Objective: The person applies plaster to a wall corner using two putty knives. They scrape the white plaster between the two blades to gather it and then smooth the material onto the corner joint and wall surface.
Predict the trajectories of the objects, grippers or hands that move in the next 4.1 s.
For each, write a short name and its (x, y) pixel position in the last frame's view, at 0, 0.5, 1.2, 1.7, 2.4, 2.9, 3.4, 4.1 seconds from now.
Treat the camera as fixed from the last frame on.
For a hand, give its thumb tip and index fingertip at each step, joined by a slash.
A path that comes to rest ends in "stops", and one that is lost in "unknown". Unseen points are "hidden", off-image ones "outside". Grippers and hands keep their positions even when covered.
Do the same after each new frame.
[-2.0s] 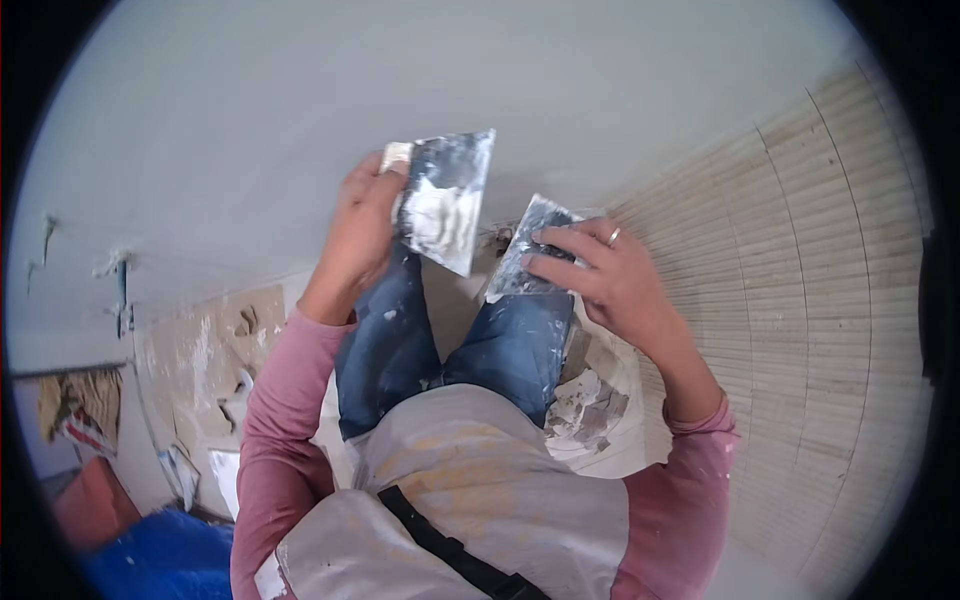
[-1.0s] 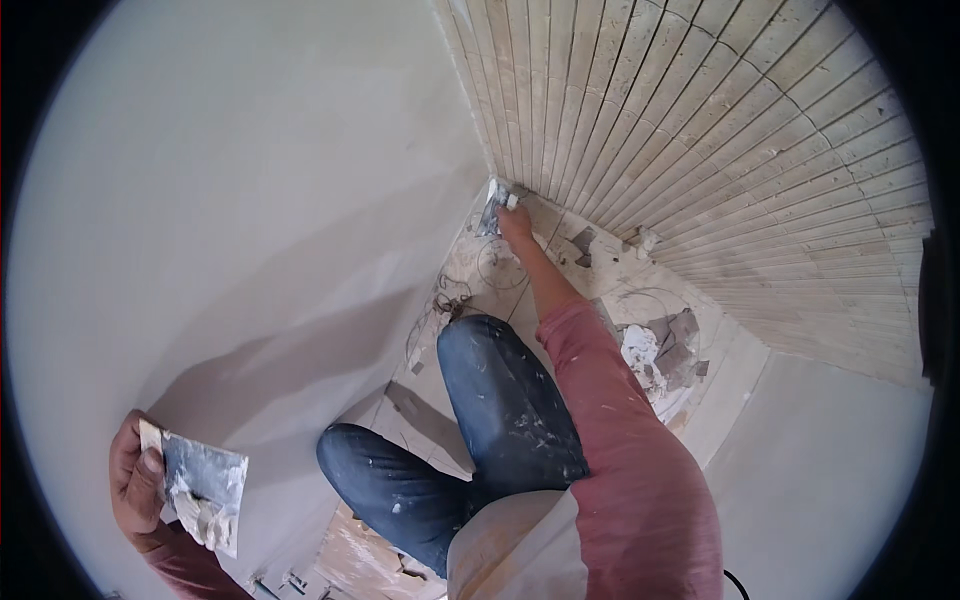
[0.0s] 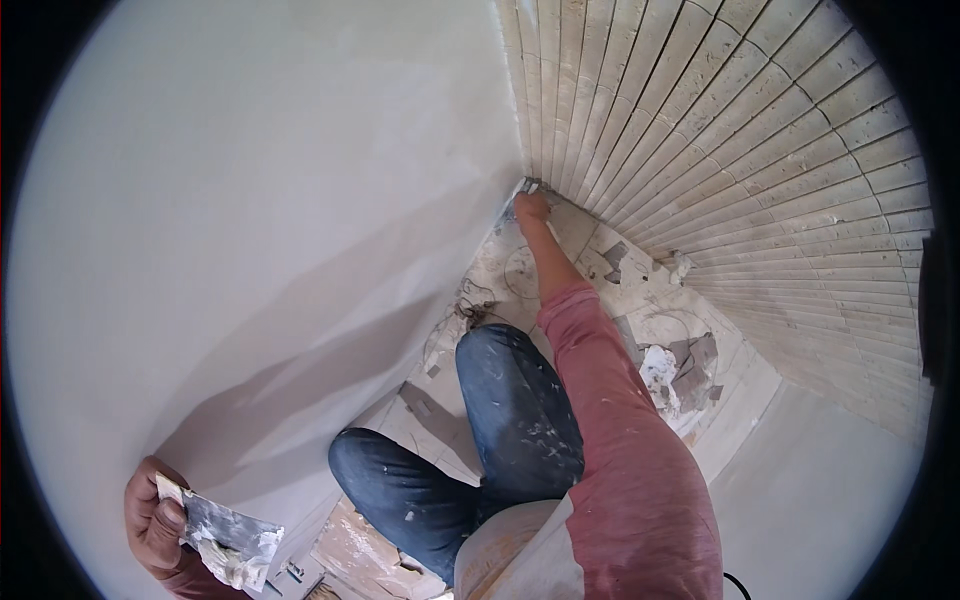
wide metal putty knife with plaster lump: (226, 537) (230, 541) (232, 536) (238, 503) (237, 523) (221, 533) (235, 538) (236, 534)
plaster-smeared metal putty knife: (521, 198) (519, 189) (527, 197) (532, 184) (528, 217) (519, 207) (520, 198) (521, 223)
left hand: (169, 500)/(172, 495) (169, 504)/(175, 498) (174, 500)/(180, 493) (181, 474)/(207, 443) (184, 510)/(191, 485) (175, 505)/(179, 496) stops
right hand: (521, 190)/(523, 196) (505, 192)/(510, 192) (527, 189)/(529, 188) (523, 177)/(530, 173) (536, 206)/(537, 204) (521, 196)/(522, 200) (520, 191)/(521, 193) (524, 212)/(525, 215)

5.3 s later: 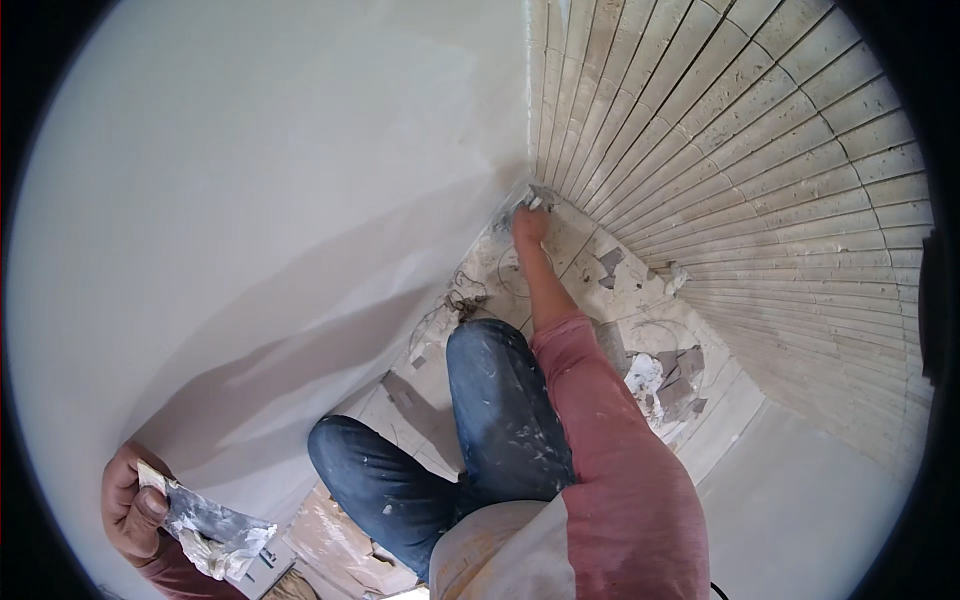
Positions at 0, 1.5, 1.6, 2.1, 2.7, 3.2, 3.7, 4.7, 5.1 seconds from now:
plaster-smeared metal putty knife: (523, 206) (520, 208) (519, 205) (517, 187) (539, 180) (534, 175) (519, 189) (520, 204) (534, 180)
right hand: (523, 202)/(525, 204) (525, 195)/(523, 198) (522, 191)/(519, 193) (520, 181)/(522, 181) (537, 183)/(542, 170) (532, 178)/(538, 163) (519, 196)/(527, 176) (512, 218)/(517, 192) (529, 188)/(536, 167)

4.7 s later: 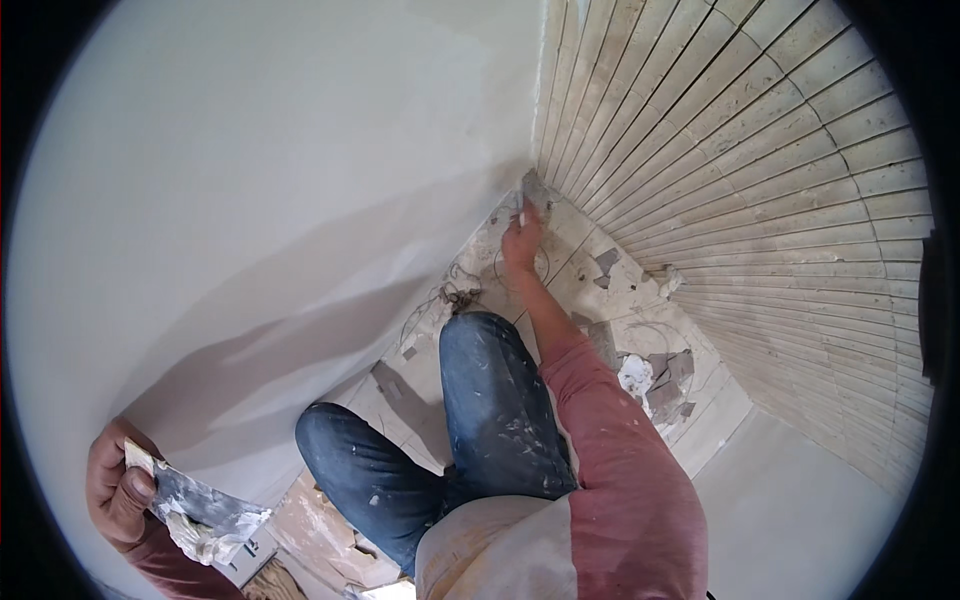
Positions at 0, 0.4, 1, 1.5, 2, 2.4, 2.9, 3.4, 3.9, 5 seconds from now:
plaster-smeared metal putty knife: (519, 199) (534, 177) (502, 211) (539, 171) (513, 186) (527, 196) (518, 210) (513, 202) (512, 211) (519, 208)
right hand: (510, 214)/(517, 187) (529, 184)/(537, 164) (502, 214)/(509, 196) (535, 178)/(540, 164) (513, 195)/(522, 171) (522, 202)/(529, 185) (519, 205)/(525, 208) (510, 192)/(514, 194) (515, 199)/(518, 205) (521, 199)/(522, 198)

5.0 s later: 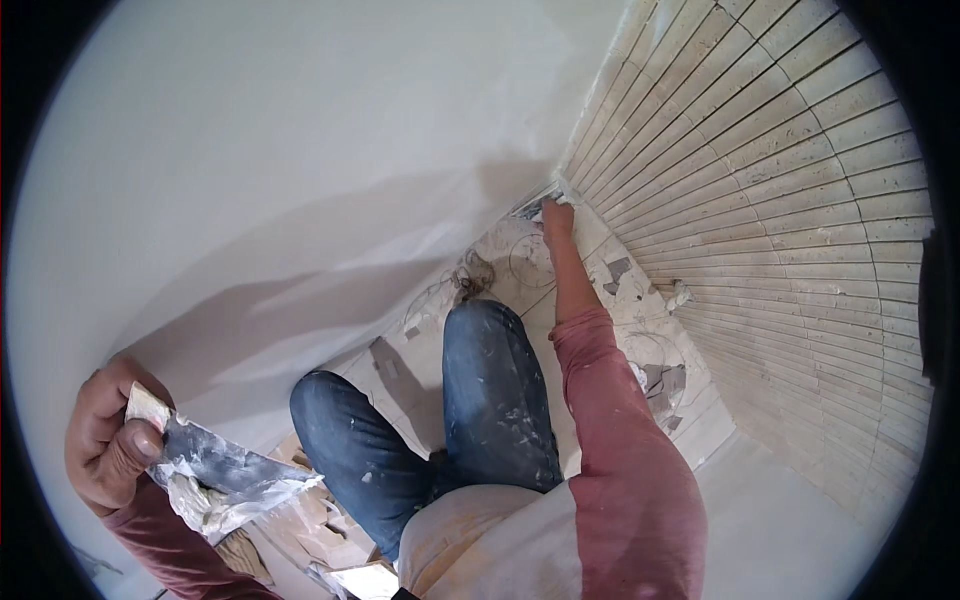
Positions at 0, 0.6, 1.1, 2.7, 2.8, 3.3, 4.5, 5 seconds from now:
wide metal putty knife with plaster lump: (218, 468) (216, 451) (323, 434) (263, 437) (270, 436) (270, 443) (211, 480) (199, 492)
plaster-smeared metal putty knife: (538, 206) (524, 220) (425, 374) (380, 419) (447, 374) (661, 142) (559, 217) (534, 211)
left hand: (146, 432)/(154, 416) (153, 408)/(175, 386) (274, 412)/(286, 392) (235, 436)/(237, 419) (235, 431)/(239, 414) (231, 421)/(239, 404) (170, 459)/(176, 437) (165, 457)/(165, 443)
right hand: (543, 197)/(543, 196) (526, 210)/(527, 209) (458, 366)/(437, 355) (434, 449)/(383, 443) (495, 387)/(446, 362) (682, 173)/(668, 168) (571, 211)/(573, 212) (538, 203)/(535, 207)

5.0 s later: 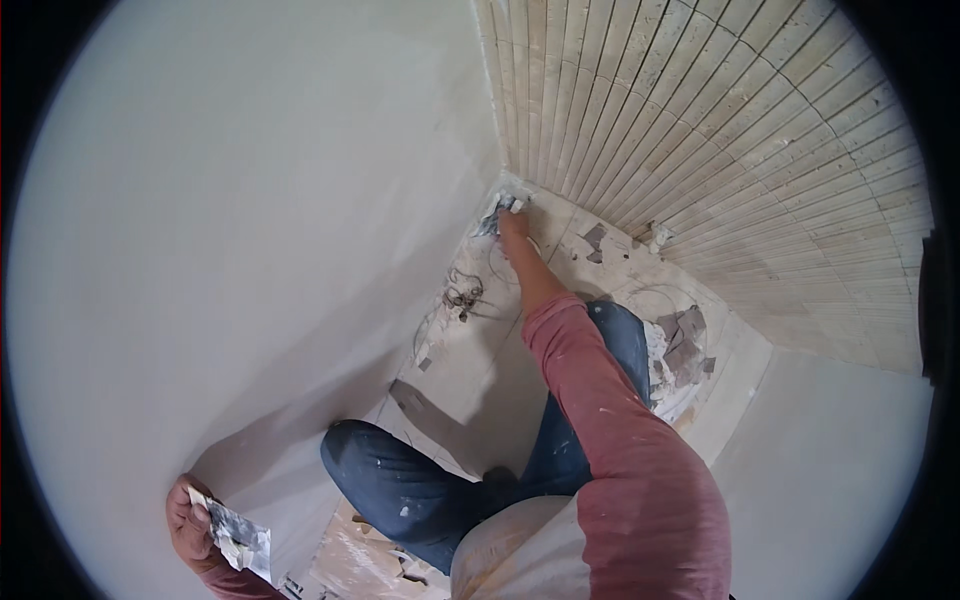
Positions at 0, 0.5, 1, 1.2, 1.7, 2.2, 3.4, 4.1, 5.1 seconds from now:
plaster-smeared metal putty knife: (499, 214) (492, 211) (491, 207) (486, 191) (486, 227) (491, 209) (490, 217) (451, 185) (478, 194)
right hand: (500, 206)/(500, 211) (495, 205)/(493, 212) (489, 199)/(488, 204) (481, 186)/(487, 191) (486, 217)/(490, 223) (491, 193)/(492, 204) (495, 201)/(492, 216) (446, 194)/(457, 180) (479, 187)/(477, 199)

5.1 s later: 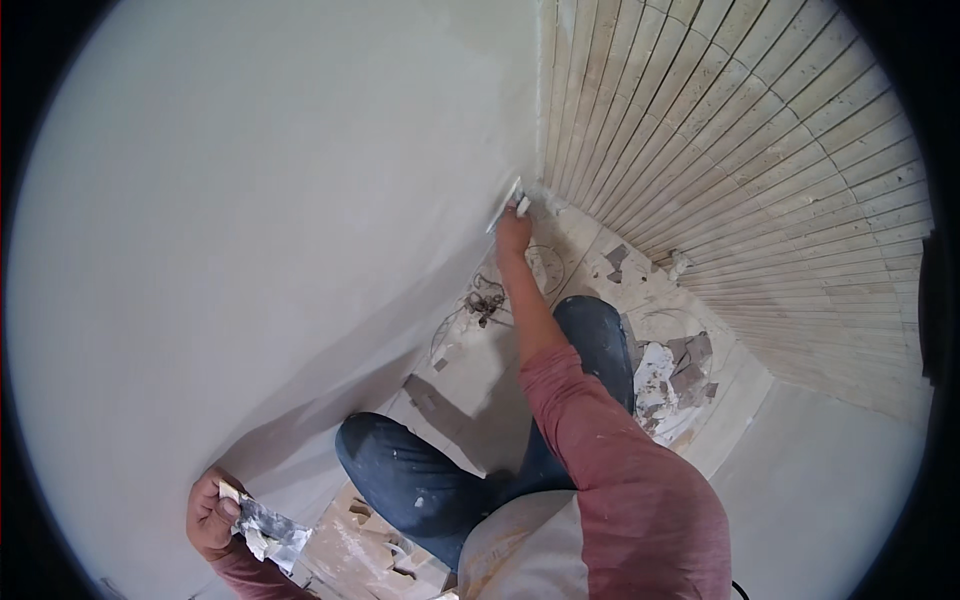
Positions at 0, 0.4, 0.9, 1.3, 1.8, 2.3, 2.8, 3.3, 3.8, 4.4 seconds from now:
wide metal putty knife with plaster lump: (270, 531) (272, 521) (270, 529) (271, 523) (366, 433) (371, 482) (386, 502) (390, 480) (293, 519) (255, 524)
plaster-smeared metal putty knife: (509, 204) (490, 228) (506, 230) (485, 229) (471, 358) (414, 456) (405, 525) (414, 524) (510, 311) (539, 173)
left hand: (227, 501)/(232, 493) (231, 495)/(234, 486) (227, 500)/(233, 494) (229, 497)/(234, 487) (333, 430)/(340, 415) (345, 488)/(348, 471) (340, 488)/(352, 477) (348, 474)/(360, 461) (238, 507)/(248, 495) (205, 501)/(214, 490)
right hand: (510, 198)/(507, 208) (485, 240)/(492, 229) (510, 219)/(503, 232) (476, 225)/(483, 223) (480, 376)/(473, 350) (441, 467)/(406, 480) (442, 524)/(411, 545) (448, 526)/(419, 538) (529, 306)/(510, 282) (542, 179)/(544, 164)

